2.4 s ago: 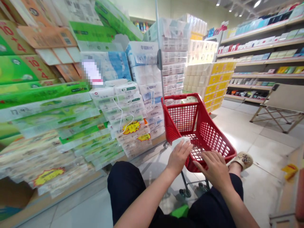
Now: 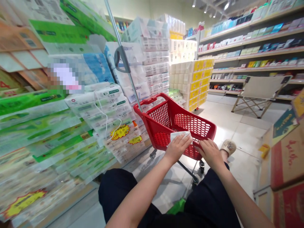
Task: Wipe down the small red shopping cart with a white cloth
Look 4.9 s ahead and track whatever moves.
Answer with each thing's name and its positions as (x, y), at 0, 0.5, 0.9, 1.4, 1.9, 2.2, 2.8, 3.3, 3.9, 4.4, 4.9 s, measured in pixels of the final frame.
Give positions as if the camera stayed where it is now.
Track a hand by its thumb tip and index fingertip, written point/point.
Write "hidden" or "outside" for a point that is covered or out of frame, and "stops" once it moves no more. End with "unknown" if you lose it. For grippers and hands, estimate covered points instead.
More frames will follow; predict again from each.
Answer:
white cloth: (180, 136) (184, 134) (170, 127) (178, 130) (176, 133) (164, 126) (171, 129) (176, 133) (163, 127) (151, 123) (152, 122)
left hand: (185, 146)/(193, 139) (190, 144)/(197, 137) (175, 134)/(181, 128) (185, 139)/(190, 132) (181, 141)/(187, 134) (169, 134)/(175, 128) (174, 136)/(181, 130) (182, 141)/(188, 134) (166, 134)/(172, 127) (158, 130)/(163, 123) (160, 126)/(164, 121)
right hand: (197, 147)/(199, 147) (198, 141)/(199, 141) (198, 141)/(200, 142) (194, 141)/(194, 140) (192, 140)/(193, 140) (193, 140)/(194, 141) (192, 140)/(194, 141) (192, 141)/(193, 141) (192, 140)/(193, 142) (192, 141)/(194, 142) (194, 139)/(196, 139)

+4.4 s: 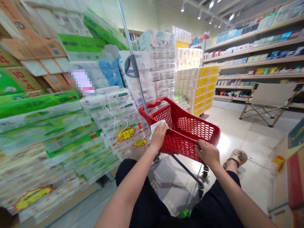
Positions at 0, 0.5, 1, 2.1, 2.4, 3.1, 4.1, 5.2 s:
white cloth: (157, 126) (158, 125) (171, 129) (177, 134) (164, 125) (164, 128) (182, 134) (187, 138)
left hand: (163, 133)/(169, 126) (166, 129)/(169, 124) (175, 136)/(180, 131) (180, 142)/(186, 134) (166, 132)/(172, 126) (168, 134)/(174, 127) (184, 141)/(182, 128) (169, 129)/(165, 126)
right hand: (198, 146)/(200, 147) (200, 144)/(202, 145) (188, 141)/(188, 137) (187, 142)/(187, 138) (187, 142)/(187, 137) (186, 143)/(186, 138) (186, 141)/(183, 133) (182, 136)/(185, 130)

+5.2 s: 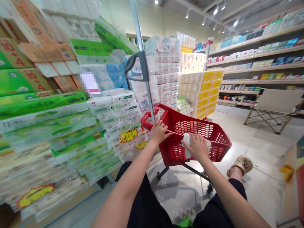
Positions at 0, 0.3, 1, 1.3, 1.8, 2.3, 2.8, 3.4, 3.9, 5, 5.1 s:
white cloth: (191, 142) (183, 141) (181, 140) (190, 140) (186, 137) (186, 138) (185, 138) (190, 139) (184, 139) (192, 143) (200, 145)
left hand: (173, 133)/(169, 130) (170, 135)/(169, 127) (168, 133)/(172, 125) (171, 137)/(172, 126) (169, 135)/(171, 125) (170, 136)/(171, 127) (170, 137)/(172, 128) (171, 137)/(173, 128) (169, 136)/(172, 128) (175, 143)/(173, 134) (175, 143)/(173, 132)
right hand: (185, 141)/(189, 135) (173, 137)/(171, 130) (172, 138)/(169, 130) (183, 142)/(178, 133) (178, 140)/(173, 133) (178, 142)/(173, 133) (178, 143)/(172, 133) (182, 143)/(176, 135) (176, 142)/(170, 134) (184, 146)/(179, 137) (189, 147)/(184, 138)

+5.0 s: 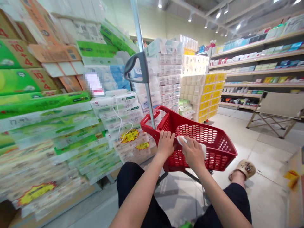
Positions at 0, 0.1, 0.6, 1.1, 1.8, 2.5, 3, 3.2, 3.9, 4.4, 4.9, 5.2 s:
small red shopping cart: (189, 138) (189, 138) (189, 138) (189, 138) (188, 137) (189, 137) (188, 137) (188, 137) (184, 137) (182, 137) stops
white cloth: (194, 145) (202, 147) (192, 145) (190, 145) (192, 147) (209, 150) (205, 148) (206, 149) (204, 152) (208, 157) (199, 153) (198, 151)
right hand: (185, 147)/(181, 138) (191, 148)/(186, 139) (184, 148)/(179, 139) (182, 147)/(178, 137) (187, 149)/(181, 139) (198, 152)/(191, 140) (196, 153)/(190, 141) (194, 153)/(190, 141) (191, 154)/(189, 143) (196, 157)/(191, 145) (191, 157)/(184, 145) (187, 154)/(183, 142)

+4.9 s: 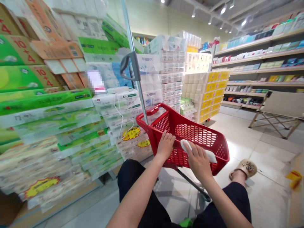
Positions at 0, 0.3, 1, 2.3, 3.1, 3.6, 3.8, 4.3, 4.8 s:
small red shopping cart: (183, 136) (183, 136) (183, 136) (183, 137) (178, 137) stops
white cloth: (200, 151) (199, 150) (191, 152) (191, 154) (198, 159) (203, 161) (203, 162) (207, 153) (222, 157)
left hand: (173, 144)/(175, 138) (174, 143)/(176, 138) (176, 142)/(178, 139) (183, 149)/(186, 142) (180, 152)/(184, 143) (192, 160)/(193, 146) (191, 162)/(198, 148) (196, 155)/(201, 144) (198, 155)/(202, 143)
right hand: (192, 156)/(185, 143) (188, 152)/(184, 140) (187, 150)/(183, 138) (192, 157)/(189, 143) (199, 162)/(195, 147) (205, 164)/(202, 148) (206, 165)/(201, 150) (207, 155)/(205, 143) (223, 157)/(221, 144)

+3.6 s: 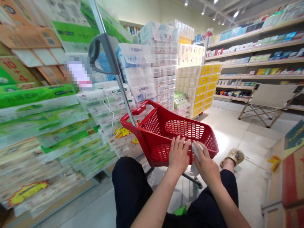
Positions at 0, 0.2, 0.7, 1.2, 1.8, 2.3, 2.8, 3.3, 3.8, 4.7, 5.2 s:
small red shopping cart: (170, 132) (169, 132) (171, 130) (170, 130) (170, 130) (170, 131) (175, 131) (176, 125) (176, 126) (176, 127) (180, 128)
white cloth: (196, 154) (195, 154) (200, 146) (213, 148) (214, 147) (201, 149) (215, 161) (199, 154) (185, 146) (196, 156) (197, 163)
left hand: (186, 153)/(186, 139) (185, 155)/(191, 141) (189, 149)/(194, 137) (191, 148)/(195, 137) (191, 149)/(195, 137) (187, 150)/(192, 140) (188, 153)/(193, 144) (181, 142)/(185, 135) (180, 143)/(183, 135) (180, 145)/(183, 138) (176, 143)/(179, 139)
right hand: (197, 156)/(195, 141) (199, 157)/(194, 143) (200, 148)/(198, 136) (214, 149)/(212, 136) (216, 149)/(214, 136) (204, 152)/(199, 139) (214, 157)/(213, 149) (201, 153)/(200, 142) (187, 149)/(184, 136) (199, 156)/(194, 143) (199, 162)/(195, 151)

